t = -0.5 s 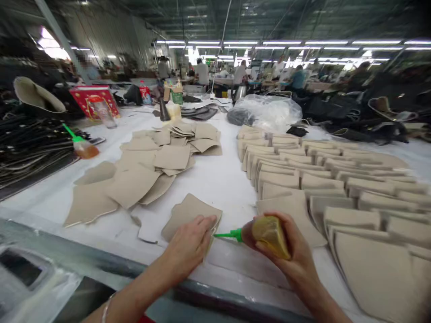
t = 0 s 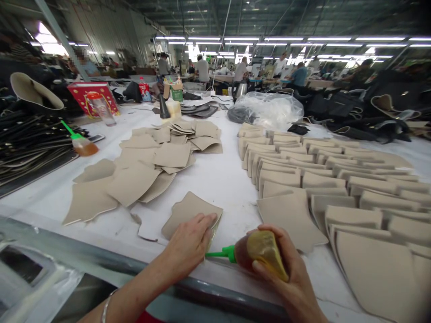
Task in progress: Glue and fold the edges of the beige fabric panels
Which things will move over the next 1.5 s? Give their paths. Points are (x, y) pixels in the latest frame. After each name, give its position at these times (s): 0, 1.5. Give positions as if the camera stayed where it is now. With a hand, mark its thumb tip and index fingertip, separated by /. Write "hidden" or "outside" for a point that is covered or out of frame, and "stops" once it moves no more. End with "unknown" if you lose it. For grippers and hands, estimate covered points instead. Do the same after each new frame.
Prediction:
amber glue squeeze bottle with green nozzle: (259, 253) (291, 228)
right hand: (255, 254)/(262, 229) (292, 222)/(286, 212)

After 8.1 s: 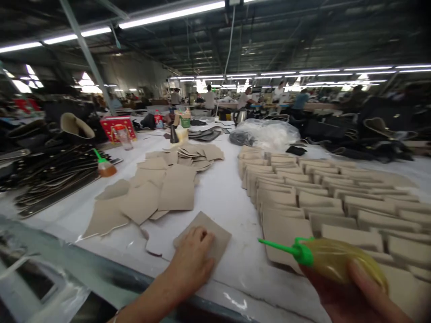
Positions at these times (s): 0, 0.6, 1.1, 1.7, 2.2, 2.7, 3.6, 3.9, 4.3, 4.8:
amber glue squeeze bottle with green nozzle: (333, 262) (322, 259) (293, 248) (276, 235) (262, 230) (266, 229) (269, 228) (268, 233) (263, 242) (263, 249)
beige fabric panel: (203, 239) (208, 231) (204, 228) (204, 224) (203, 225) (203, 224) (204, 226) (203, 228) stops
left hand: (211, 258)/(215, 238) (209, 243)/(218, 239) (220, 246)/(221, 237) (215, 234)/(225, 233) (216, 234)/(230, 225) (217, 234)/(230, 229) (218, 234)/(229, 230) (218, 233)/(228, 229) stops
right hand: (351, 260)/(332, 249) (330, 256)/(318, 241) (294, 247)/(300, 231) (270, 235)/(282, 220) (253, 232)/(265, 213) (258, 228)/(269, 214) (262, 229)/(272, 216) (262, 234)/(272, 221) (258, 241)/(266, 227) (258, 251)/(266, 234)

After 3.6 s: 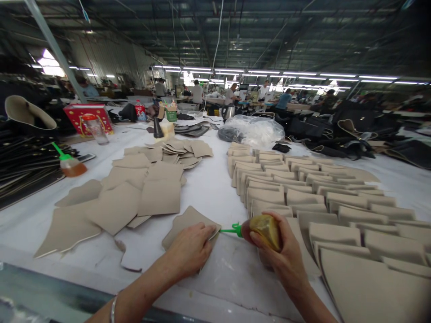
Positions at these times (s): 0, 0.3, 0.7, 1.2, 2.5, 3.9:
amber glue squeeze bottle with green nozzle: (261, 231) (260, 237) (256, 248) (256, 256) (252, 260) (257, 239)
right hand: (255, 234)/(264, 218) (254, 239)/(263, 224) (251, 248)/(258, 230) (251, 260)/(258, 238) (248, 261)/(254, 237) (251, 243)/(260, 225)

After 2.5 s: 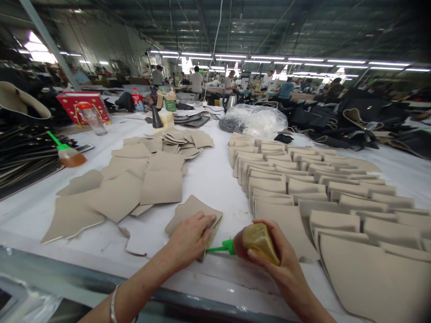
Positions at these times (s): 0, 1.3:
amber glue squeeze bottle with green nozzle: (255, 244) (260, 225)
right hand: (250, 245)/(256, 223) (254, 229)/(263, 212)

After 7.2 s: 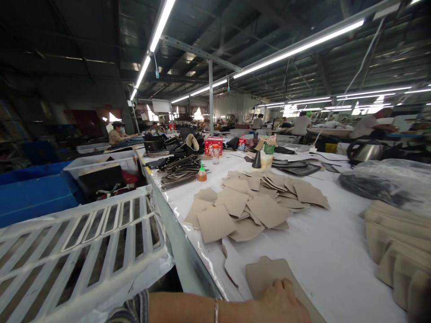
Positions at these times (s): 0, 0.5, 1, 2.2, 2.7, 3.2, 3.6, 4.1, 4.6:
left hand: outside/(298, 313) outside (298, 299)/(320, 303) (301, 306)/(314, 313) (301, 306)/(311, 312) (303, 307)/(314, 310) (300, 304)/(316, 306) (305, 311)/(311, 302) (304, 314)/(310, 300)

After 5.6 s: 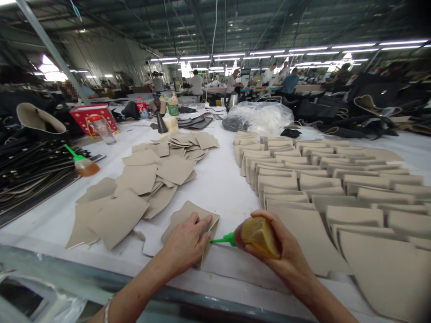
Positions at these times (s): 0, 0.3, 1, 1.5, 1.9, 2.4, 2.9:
amber glue squeeze bottle with green nozzle: (256, 237) (256, 233) (257, 223) (255, 232) (250, 248) (253, 241) (252, 255)
right hand: (248, 239)/(255, 215) (248, 237)/(255, 213) (249, 227)/(260, 208) (247, 231)/(256, 214) (246, 243)/(252, 222) (246, 244)/(254, 225) (247, 252)/(254, 230)

